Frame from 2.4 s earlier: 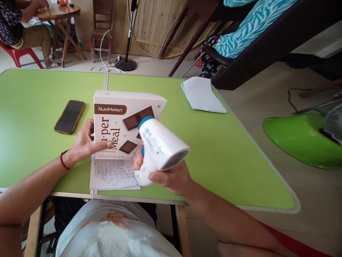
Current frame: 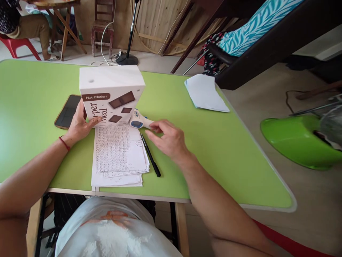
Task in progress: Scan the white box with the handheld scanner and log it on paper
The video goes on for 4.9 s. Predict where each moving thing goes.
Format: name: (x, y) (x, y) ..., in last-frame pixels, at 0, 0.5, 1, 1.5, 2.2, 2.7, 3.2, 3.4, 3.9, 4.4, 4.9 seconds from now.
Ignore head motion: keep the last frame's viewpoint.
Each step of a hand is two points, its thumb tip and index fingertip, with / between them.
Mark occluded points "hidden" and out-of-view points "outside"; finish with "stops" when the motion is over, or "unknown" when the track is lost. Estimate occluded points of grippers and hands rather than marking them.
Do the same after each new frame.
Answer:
black pen: (151, 156) (157, 151) (162, 152) (159, 153) (159, 153) (159, 153) (162, 151) (161, 152) (162, 152) stops
left hand: (103, 119)/(94, 101) (104, 130)/(97, 124) (120, 167)/(124, 155) (121, 170)/(124, 156) stops
right hand: (145, 133)/(145, 129) (156, 140)/(150, 134) (137, 149)/(135, 151) (134, 151)/(137, 155) (134, 152)/(137, 155) (133, 152)/(137, 155) (136, 151)/(139, 154) (135, 151)/(139, 154) (136, 150)/(140, 153) (137, 150)/(140, 154) (139, 148)/(141, 152)

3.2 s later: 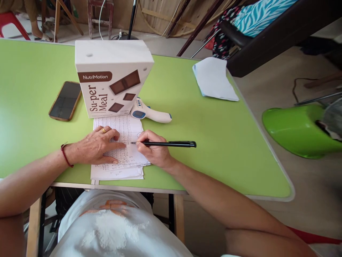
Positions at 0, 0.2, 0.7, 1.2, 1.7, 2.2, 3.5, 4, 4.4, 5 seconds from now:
white NutriMotion box: (113, 81) (113, 81) (113, 81) (113, 81) (113, 81) (113, 81) (130, 107) (137, 112) (137, 112) (117, 83)
white and blue handheld scanner: (149, 113) (149, 113) (149, 113) (149, 113) (149, 113) (149, 113) (159, 139) (158, 136) (158, 136) (178, 112)
black pen: (164, 143) (163, 144) (164, 144) (164, 144) (167, 145) (151, 149) hidden hidden hidden (157, 147)
left hand: (120, 164)/(124, 148) (120, 164)/(124, 148) (120, 164)/(124, 148) (120, 164)/(124, 148) (120, 163)/(125, 148) (99, 115)/(79, 100) (114, 129)/(95, 102) (118, 134)/(101, 105) (118, 134)/(99, 103) (106, 118)/(82, 89)
right hand: (136, 143)/(140, 146) (136, 143)/(139, 146) (136, 143)/(141, 146) (137, 143)/(141, 146) (140, 141)/(142, 145) (149, 133)/(139, 133) (151, 168)/(147, 154) (146, 163)/(143, 150) (145, 161)/(144, 151) (158, 137)/(153, 126)

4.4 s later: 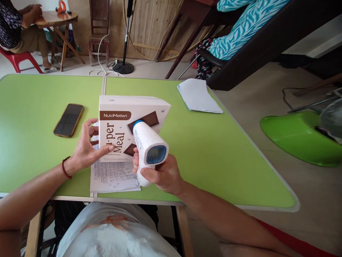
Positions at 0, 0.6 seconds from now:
white NutriMotion box: (130, 129) (111, 108)
white and blue handheld scanner: (148, 149) (162, 129)
left hand: (115, 148)/(99, 122) (104, 135)/(85, 112)
right hand: (137, 171)/(138, 162) (148, 150)/(145, 140)

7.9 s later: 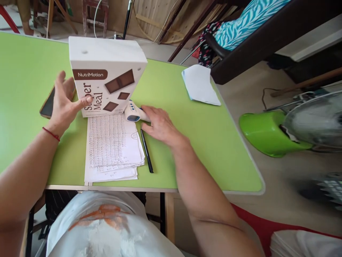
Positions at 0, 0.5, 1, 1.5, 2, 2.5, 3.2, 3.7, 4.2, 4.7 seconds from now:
white NutriMotion box: (106, 79) (107, 75) (118, 86) (119, 85) (106, 71) (110, 79) (115, 81) (117, 88) stops
white and blue handheld scanner: (137, 113) (153, 131) (132, 135) (135, 133) (162, 109) (140, 114) (139, 119) stops
black pen: (147, 151) (147, 151) (147, 151) (147, 151) (147, 151) (147, 151) (161, 154) (168, 157) (164, 157) (164, 158)
left hand: (94, 101)/(72, 71) (100, 103)/(89, 91) (109, 110)/(97, 100) (109, 112)/(96, 100) (100, 108)/(82, 83) (101, 113)/(87, 86) (103, 121)/(91, 88) (102, 119)/(91, 86) (106, 118)/(92, 85) (105, 126)/(92, 87)
right hand: (142, 121)/(138, 106) (132, 151)/(131, 134) (117, 146)/(121, 144) (119, 145)/(122, 143) (147, 121)/(150, 117) (142, 121)/(138, 112) (152, 148)/(148, 134) (135, 150)/(135, 150) (133, 150)/(132, 151) (132, 151)/(133, 154)

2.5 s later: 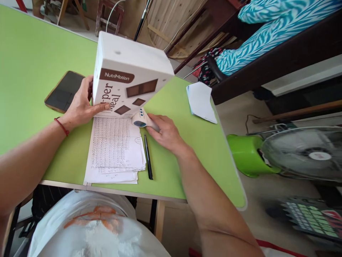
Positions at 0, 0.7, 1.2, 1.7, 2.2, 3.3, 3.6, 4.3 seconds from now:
white NutriMotion box: (128, 79) (131, 82) (132, 89) stops
black pen: (148, 156) (161, 162) (165, 166) (161, 165) stops
left hand: (113, 112)/(101, 81) (111, 120)/(102, 84) (112, 118)/(104, 82) (115, 117)/(105, 81) (113, 125)/(106, 83) (113, 128)/(110, 82) (113, 128)/(109, 80) (113, 126)/(108, 79)
right hand: (147, 127)/(143, 117) (159, 155)/(156, 141) (138, 155)/(138, 154) (136, 155)/(135, 155) (135, 155)/(135, 158) (138, 154)/(137, 157) (137, 155)/(138, 159) (140, 153)/(140, 157)

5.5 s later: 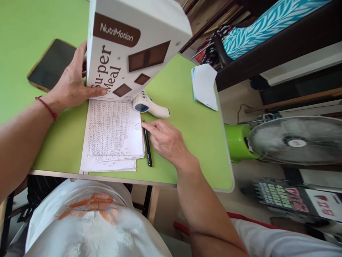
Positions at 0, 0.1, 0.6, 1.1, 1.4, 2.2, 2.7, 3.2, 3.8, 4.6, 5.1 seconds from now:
white NutriMotion box: (133, 49) (133, 46) (130, 40) (139, 53) (140, 49) (142, 47) (132, 30) (129, 43) (133, 46) (135, 57) (135, 57)
white and blue handheld scanner: (150, 106) (150, 106) (174, 87) (144, 117) (145, 117) (144, 116) (169, 93) (144, 105) (150, 109) stops
black pen: (148, 144) (150, 162) (150, 162) (150, 162) (150, 162) (150, 162) (150, 162) (150, 162) (161, 141) (166, 148) (163, 149)
left hand: (112, 92)/(99, 47) (111, 92)/(99, 47) (110, 90)/(94, 59) (119, 95)/(105, 77) (121, 94)/(107, 76) (120, 95)/(106, 72) (113, 90)/(91, 55) (114, 95)/(94, 56) (106, 109)/(96, 53) (107, 108)/(98, 54) (106, 110)/(101, 54)
right hand: (154, 130)/(141, 126) (158, 121)/(148, 115) (154, 106)/(166, 92) (130, 130)/(128, 123) (128, 129)/(127, 123) (128, 130)/(126, 120) (151, 114)/(156, 103) (141, 113)/(146, 101) (155, 132)/(148, 131) (134, 141)/(136, 143) (132, 142)/(135, 145)

